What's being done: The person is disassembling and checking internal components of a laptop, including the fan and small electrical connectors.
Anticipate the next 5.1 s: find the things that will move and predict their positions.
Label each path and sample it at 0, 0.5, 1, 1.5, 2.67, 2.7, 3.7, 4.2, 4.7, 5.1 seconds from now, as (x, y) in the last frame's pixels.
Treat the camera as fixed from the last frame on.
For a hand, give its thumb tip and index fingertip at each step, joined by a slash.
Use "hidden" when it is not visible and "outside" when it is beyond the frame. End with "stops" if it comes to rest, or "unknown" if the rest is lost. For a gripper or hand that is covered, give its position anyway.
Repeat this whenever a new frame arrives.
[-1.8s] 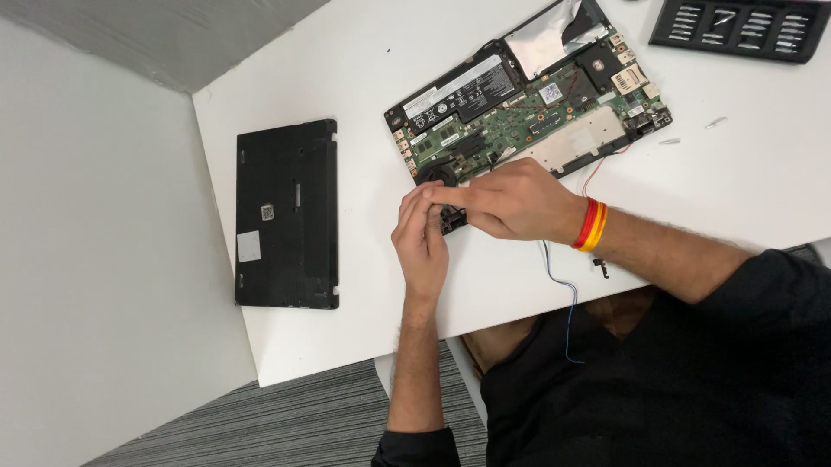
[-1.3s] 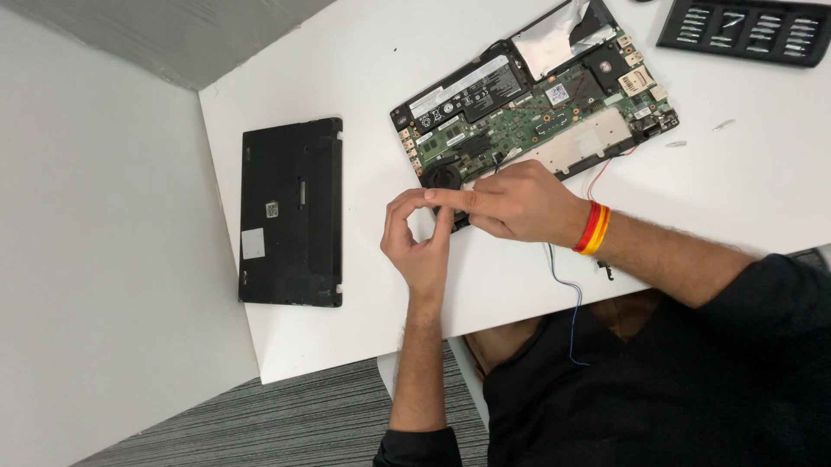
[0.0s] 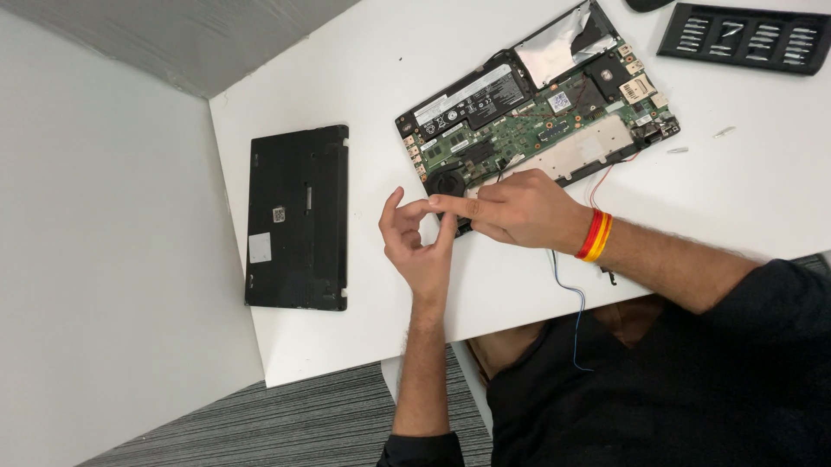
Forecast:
left hand: (451, 213)/(400, 190) (455, 215)/(398, 190) (446, 216)/(405, 192) (449, 216)/(403, 191) (454, 215)/(411, 190) (453, 214)/(412, 190) (450, 213)/(435, 203) (445, 209)/(437, 194) (444, 208)/(441, 192) (445, 209)/(435, 199)

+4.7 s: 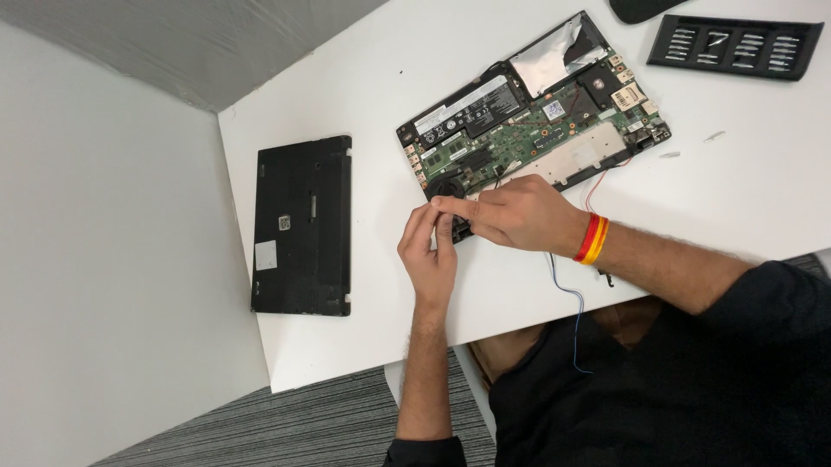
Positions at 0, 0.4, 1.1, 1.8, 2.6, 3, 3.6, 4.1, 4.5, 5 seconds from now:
right hand: (470, 219)/(437, 195) (469, 219)/(434, 199) (453, 217)/(437, 195) (439, 212)/(431, 192) (441, 214)/(427, 204) (440, 216)/(432, 200) (441, 212)/(432, 194) (453, 200)/(441, 185) (449, 210)/(437, 194) (448, 215)/(435, 199)

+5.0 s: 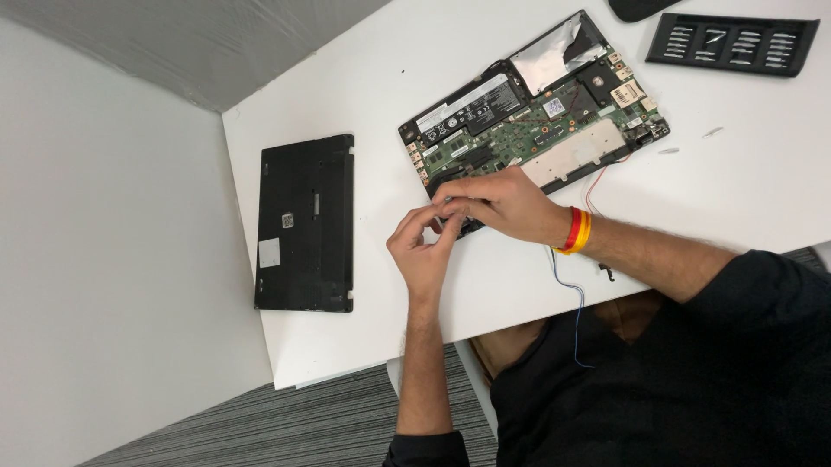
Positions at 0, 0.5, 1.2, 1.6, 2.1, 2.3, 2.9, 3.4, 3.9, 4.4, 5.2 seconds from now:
silver precision screwdriver: (456, 200) (455, 201) (460, 208) (472, 210) (487, 211) hidden hidden hidden hidden hidden (476, 147)
right hand: (448, 213)/(436, 197) (449, 214)/(434, 198) (446, 225)/(444, 203) (451, 213)/(435, 192) (452, 213)/(438, 199) (450, 216)/(438, 202) (450, 210)/(440, 196) (449, 213)/(438, 197) (448, 212)/(443, 195) (448, 217)/(447, 195) (482, 151)/(481, 141)

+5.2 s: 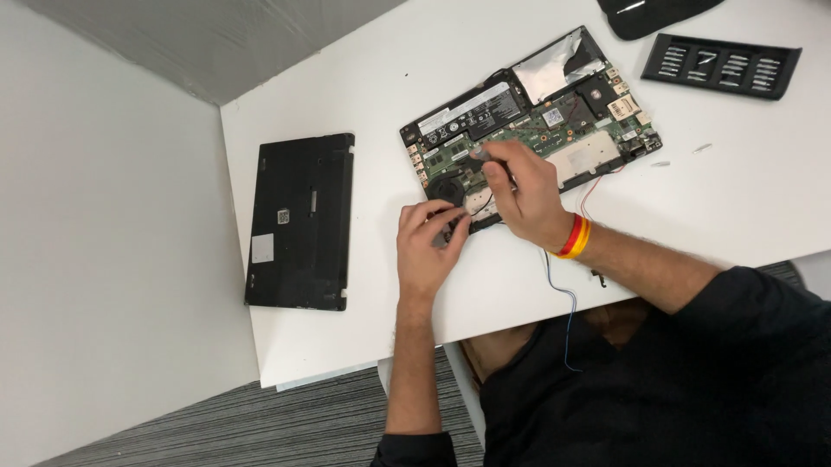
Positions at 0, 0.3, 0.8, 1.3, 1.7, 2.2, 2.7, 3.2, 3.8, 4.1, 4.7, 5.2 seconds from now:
black laptop bottom cover: (301, 222) (301, 222) (301, 222) (301, 222) (301, 222) (301, 222) (300, 219) (310, 215) (271, 223) (307, 226) (332, 247) (341, 245)
silver precision screwdriver: (480, 158) (487, 175) (494, 184) (476, 193) (487, 199) (476, 203) (477, 201) (472, 207) (470, 212) (470, 211) (469, 230) (435, 309)
black laptop cooling fan: (447, 189) (447, 189) (439, 201) (441, 208) (443, 207) (443, 188) stops
left hand: (467, 220)/(461, 209) (455, 224)/(453, 208) (451, 226)/(429, 191) (459, 227)/(441, 200) (458, 222)/(444, 203) (410, 204)/(398, 193) (360, 213)/(318, 199) (351, 224)/(305, 188) (251, 217)/(258, 197) (320, 241)/(304, 203) (341, 303)/(314, 286) (344, 337)/(320, 325)
right hand: (485, 163)/(485, 154) (479, 176)/(479, 174) (470, 193)/(479, 200) (459, 203)/(458, 197) (467, 205)/(464, 196) (461, 208)/(460, 204) (462, 207)/(460, 203) (456, 218)/(459, 210) (456, 225)/(460, 217) (453, 220)/(457, 213) (453, 251)/(454, 234) (430, 315)/(422, 301)

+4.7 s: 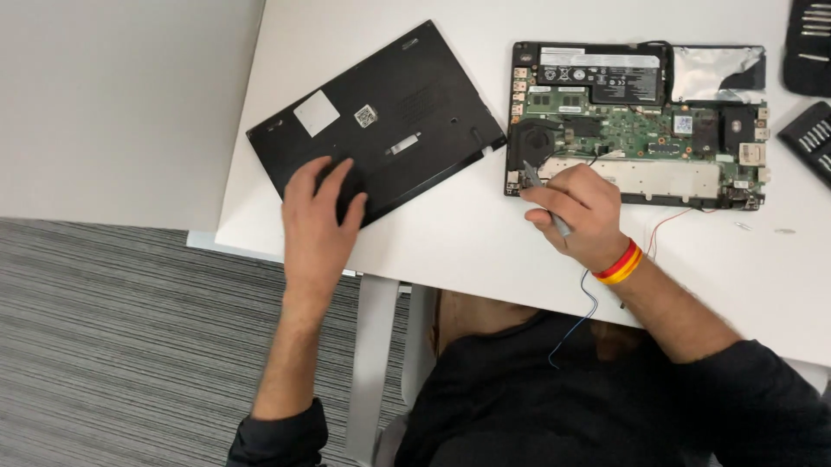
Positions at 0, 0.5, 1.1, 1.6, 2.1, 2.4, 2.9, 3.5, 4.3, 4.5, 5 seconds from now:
silver precision screwdriver: (547, 201) (454, 255) (414, 202) (422, 217) (441, 154) (393, 168) (386, 179) (372, 148) (415, 181) (452, 173) (449, 166)
left hand: (362, 198)/(344, 164) (345, 233)/(325, 207) (343, 224)/(328, 176) (343, 222)/(327, 175) (340, 224)/(323, 176) (338, 222)/(321, 176) (340, 224)/(321, 177) (340, 222)/(321, 176) (347, 222)/(327, 175) stops
right hand: (516, 212)/(529, 196) (445, 257)/(445, 241) (405, 232)/(408, 193) (401, 228)/(406, 184) (437, 140)/(435, 161) (382, 165)/(384, 173) (372, 181)/(377, 184) (358, 145)/(370, 163) (404, 203)/(408, 198) (417, 235)/(443, 197) (431, 208)/(441, 179)

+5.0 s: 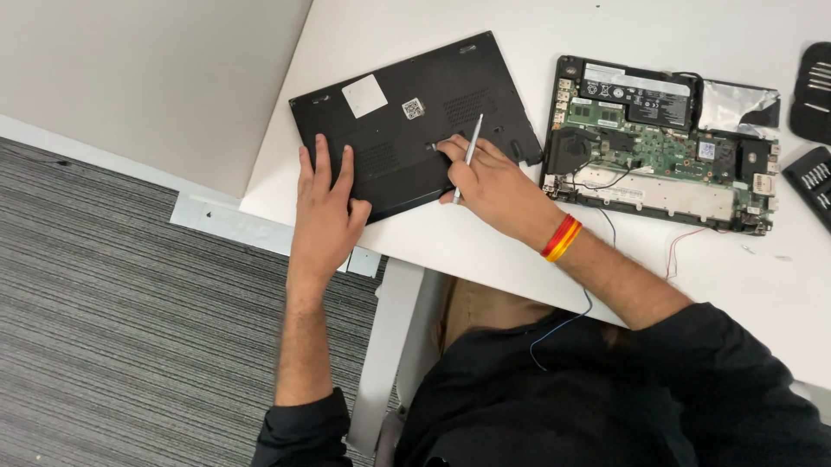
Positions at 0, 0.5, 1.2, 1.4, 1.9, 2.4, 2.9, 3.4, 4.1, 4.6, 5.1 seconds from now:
black laptop bottom cover: (417, 127) (429, 126) (425, 149) (426, 162) (453, 185) (447, 183) (451, 208) (459, 220) (458, 209) (425, 175) (400, 141)
silver precision screwdriver: (467, 160) (464, 158) (709, 117) (695, 146) (698, 168) (703, 165) outside outside outside (791, 171) outside
left hand: (358, 200)/(346, 152) (371, 217)/(369, 187) (353, 327)/(369, 227) (412, 300)/(399, 258) (433, 308)/(426, 268) (430, 301)/(409, 247) (423, 305)/(402, 243) (429, 302)/(400, 242) (426, 297)/(397, 234) (408, 279)/(379, 231) (403, 271)/(369, 218)
right hand: (444, 198)/(458, 171) (439, 207)/(457, 180) (598, 163)/(666, 140) (594, 188)/(661, 168) (572, 207)/(678, 170) (558, 204)/(672, 170) (822, 216)/(806, 180) outside outside (778, 170)/(736, 150) outside/(781, 277)

